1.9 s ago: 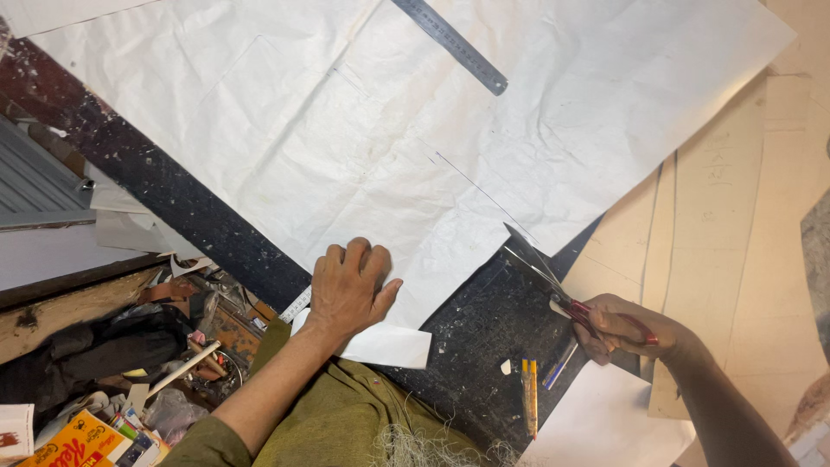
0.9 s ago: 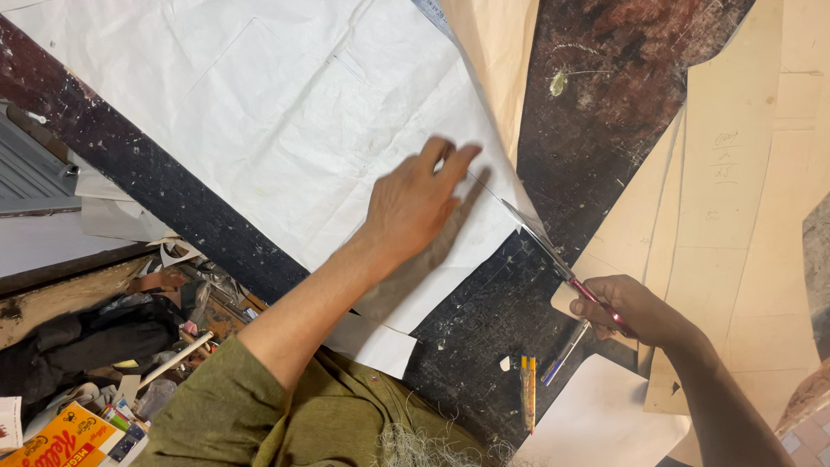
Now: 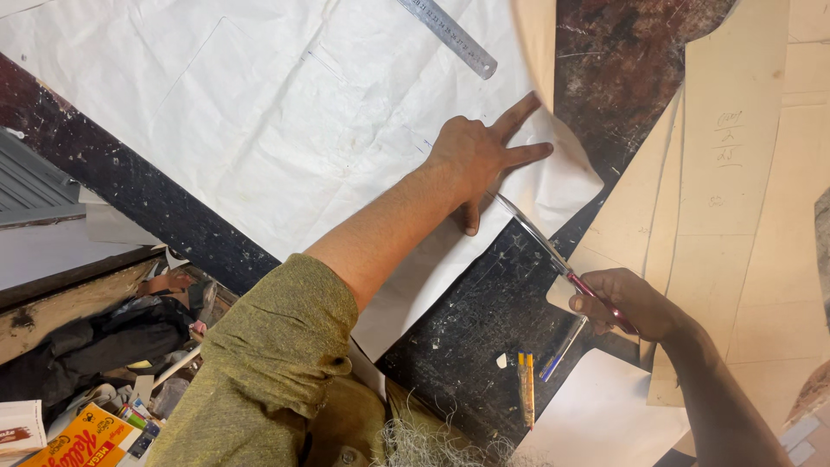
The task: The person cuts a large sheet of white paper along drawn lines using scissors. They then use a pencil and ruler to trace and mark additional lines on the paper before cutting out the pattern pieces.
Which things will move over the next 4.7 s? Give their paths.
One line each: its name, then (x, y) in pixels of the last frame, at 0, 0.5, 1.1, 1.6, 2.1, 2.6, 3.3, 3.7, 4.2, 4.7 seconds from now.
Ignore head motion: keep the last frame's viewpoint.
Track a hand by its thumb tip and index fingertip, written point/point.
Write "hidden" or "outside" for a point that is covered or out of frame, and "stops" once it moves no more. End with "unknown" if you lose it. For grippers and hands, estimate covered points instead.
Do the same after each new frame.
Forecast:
red-handled scissors: (571, 275) (566, 275) (555, 268) (547, 260) (537, 245) (520, 235) (494, 211) (475, 197) (450, 179) (413, 153)
large white paper sheet: (350, 130) (341, 138) (328, 140) (317, 128) (311, 112) (368, 151) (305, 96) (281, 93) (239, 84) (233, 68)
left hand: (460, 245)/(544, 148) (452, 245)/(523, 155) (449, 243)/(499, 158) (440, 107)/(449, 101) (402, 97)/(428, 49) (369, 93)/(415, 50) (322, 123)/(316, 116) (340, 185)/(316, 127) (355, 215)/(341, 146) (350, 207)/(334, 138)
right hand: (570, 299)/(592, 315) (565, 308)/(593, 321) (548, 297)/(577, 310) (540, 291)/(562, 301) (527, 280)/(566, 290) (513, 269)/(550, 283) (485, 241)/(514, 254) (469, 226)/(500, 241) (445, 212)/(475, 223) (408, 185)/(429, 201)

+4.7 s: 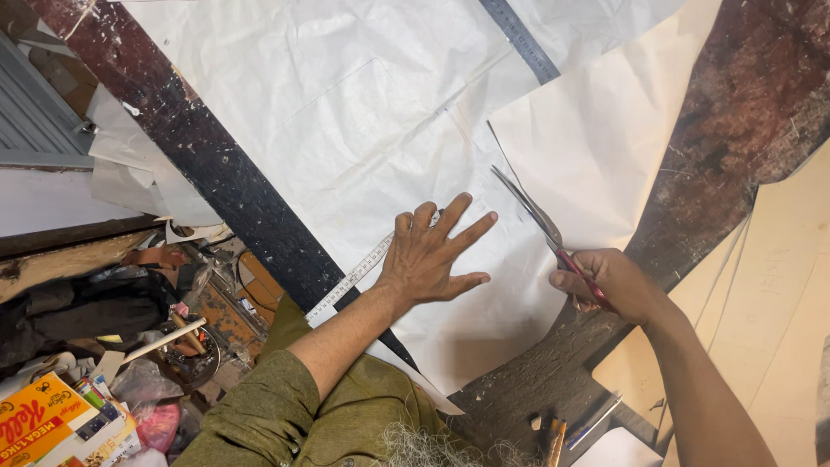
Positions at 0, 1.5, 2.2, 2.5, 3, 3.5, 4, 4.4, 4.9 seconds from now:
red-handled scissors: (558, 249) (523, 211) (500, 191) (496, 184) (479, 170) (469, 226) (429, 385) (177, 306) (88, 175)
large white paper sheet: (428, 143) (413, 86) (404, 82) (398, 76) (398, 77) (384, 101) (365, 43) stops
left hand: (488, 282)/(493, 220) (450, 199)/(446, 131) (448, 196)/(442, 129) (446, 194)/(441, 128) (446, 194)/(440, 126) (436, 208)/(427, 140) (349, 167)/(363, 139) (214, 21)/(216, 17) (282, 14)/outside
right hand: (549, 277)/(562, 294) (537, 257)/(567, 277) (519, 238)/(542, 255) (515, 233)/(541, 252) (502, 221)/(527, 240) (494, 244)/(521, 264) (419, 370)/(448, 396) (253, 320)/(258, 331) (159, 267)/(152, 276)

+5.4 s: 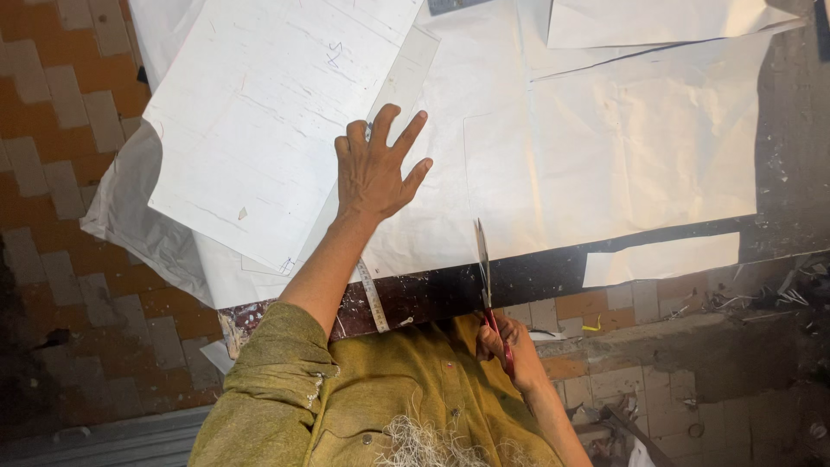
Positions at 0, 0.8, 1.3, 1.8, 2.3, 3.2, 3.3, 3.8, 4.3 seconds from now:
red-handled scissors: (488, 305) (528, 342) (650, 198) (827, 133) outside stops
white pattern template with curved notch: (279, 117) (279, 117) (279, 117) (299, 62) (325, 68) (656, 148) (650, 149) (636, 150) (639, 147)
left hand: (428, 161)/(422, 117) (424, 159)/(419, 114) (371, 157)/(332, 126) (322, 195)/(222, 233) (267, 215)/(246, 198) (504, 208)/(471, 181) (502, 209)/(480, 168) (485, 203)/(467, 160) (488, 201)/(469, 156)
right hand: (481, 327)/(486, 344) (530, 374)/(534, 377) (607, 224)/(621, 227) (750, 166)/(775, 166) (705, 158)/(705, 140) (767, 151)/(783, 119) (756, 157)/(778, 124) (746, 159)/(782, 128) (752, 160)/(774, 134)

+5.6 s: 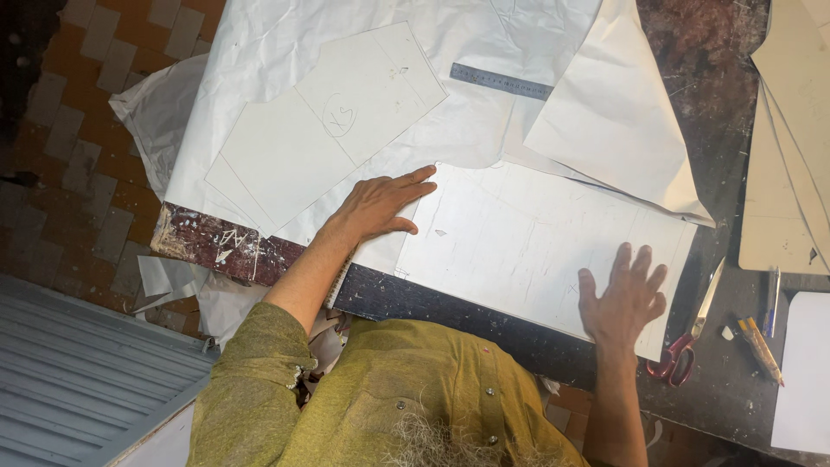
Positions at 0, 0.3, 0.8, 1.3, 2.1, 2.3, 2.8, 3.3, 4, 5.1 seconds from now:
left hand: (415, 233)/(433, 186) (411, 239)/(430, 192) (411, 243)/(429, 195) (410, 244)/(429, 195) (411, 244)/(428, 196) (411, 243)/(428, 196) (411, 242)/(428, 195) (410, 244)/(428, 196) (410, 244)/(428, 196) (451, 248)/(484, 203)
right hand: (585, 277)/(630, 250) (580, 279)/(619, 252) (579, 281)/(617, 256) (511, 244)/(544, 208) (470, 226)/(493, 183) (472, 227)/(494, 184) (471, 228)/(493, 186) (470, 225)/(493, 184) (471, 226)/(493, 186) (554, 222)/(573, 191)

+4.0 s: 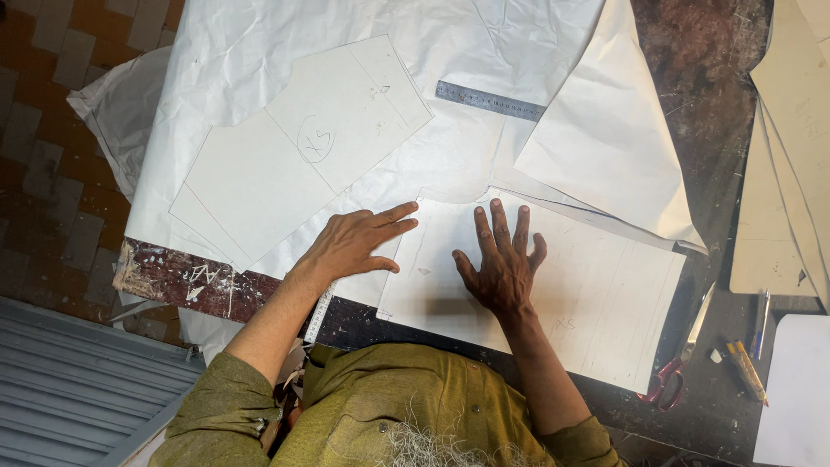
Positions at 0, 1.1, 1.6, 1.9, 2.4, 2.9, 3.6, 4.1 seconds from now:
white pattern template with curved notch: (534, 285) (535, 290) (549, 292) (545, 292) (548, 290) (555, 291) (554, 290) (543, 286)
yellow pencils taped together: (747, 370) (747, 370) (749, 372) (747, 337) (505, 220) (475, 204) (462, 204) (523, 201)
left hand: (395, 274)/(413, 223) (438, 280)/(472, 233) (442, 281)/(475, 232) (429, 276)/(467, 227) (432, 272)/(468, 226) (426, 272)/(467, 226) (429, 269)/(469, 228) (432, 267)/(470, 228)
right hand: (458, 254)/(481, 212) (545, 259)/(565, 227) (774, 374)/(779, 356) (723, 321)/(722, 328) (513, 216)/(504, 211) (459, 207)/(464, 195) (451, 211)/(449, 196) (513, 211)/(508, 192)

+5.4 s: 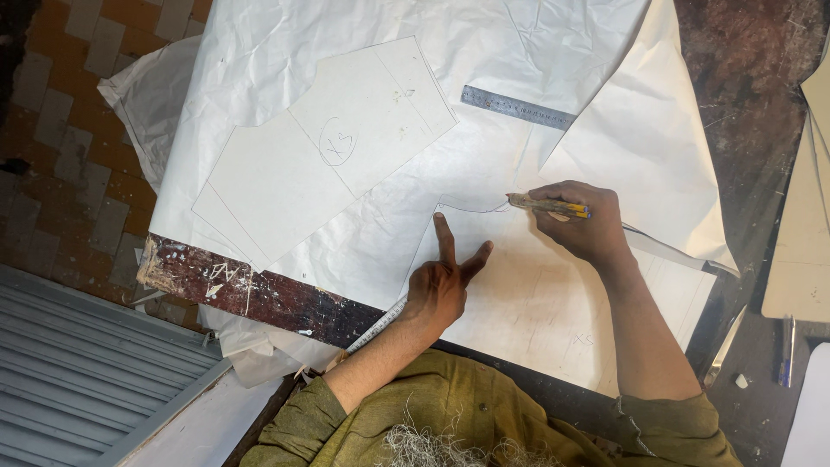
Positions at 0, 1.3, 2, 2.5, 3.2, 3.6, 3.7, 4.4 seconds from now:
white pattern template with curved notch: (564, 298) (555, 304) (555, 304) (555, 304) (550, 304) stops
yellow pencils taped together: (547, 205) (628, 361) (547, 313) outside (521, 249) (513, 252) stops
white and yellow measuring tape: (376, 327) hidden (259, 449) (339, 337) stops
right hand: (535, 213)/(534, 196) (607, 358)/(601, 348) (537, 314)/(535, 300) outside (506, 250)/(527, 221) (494, 249)/(519, 217) stops

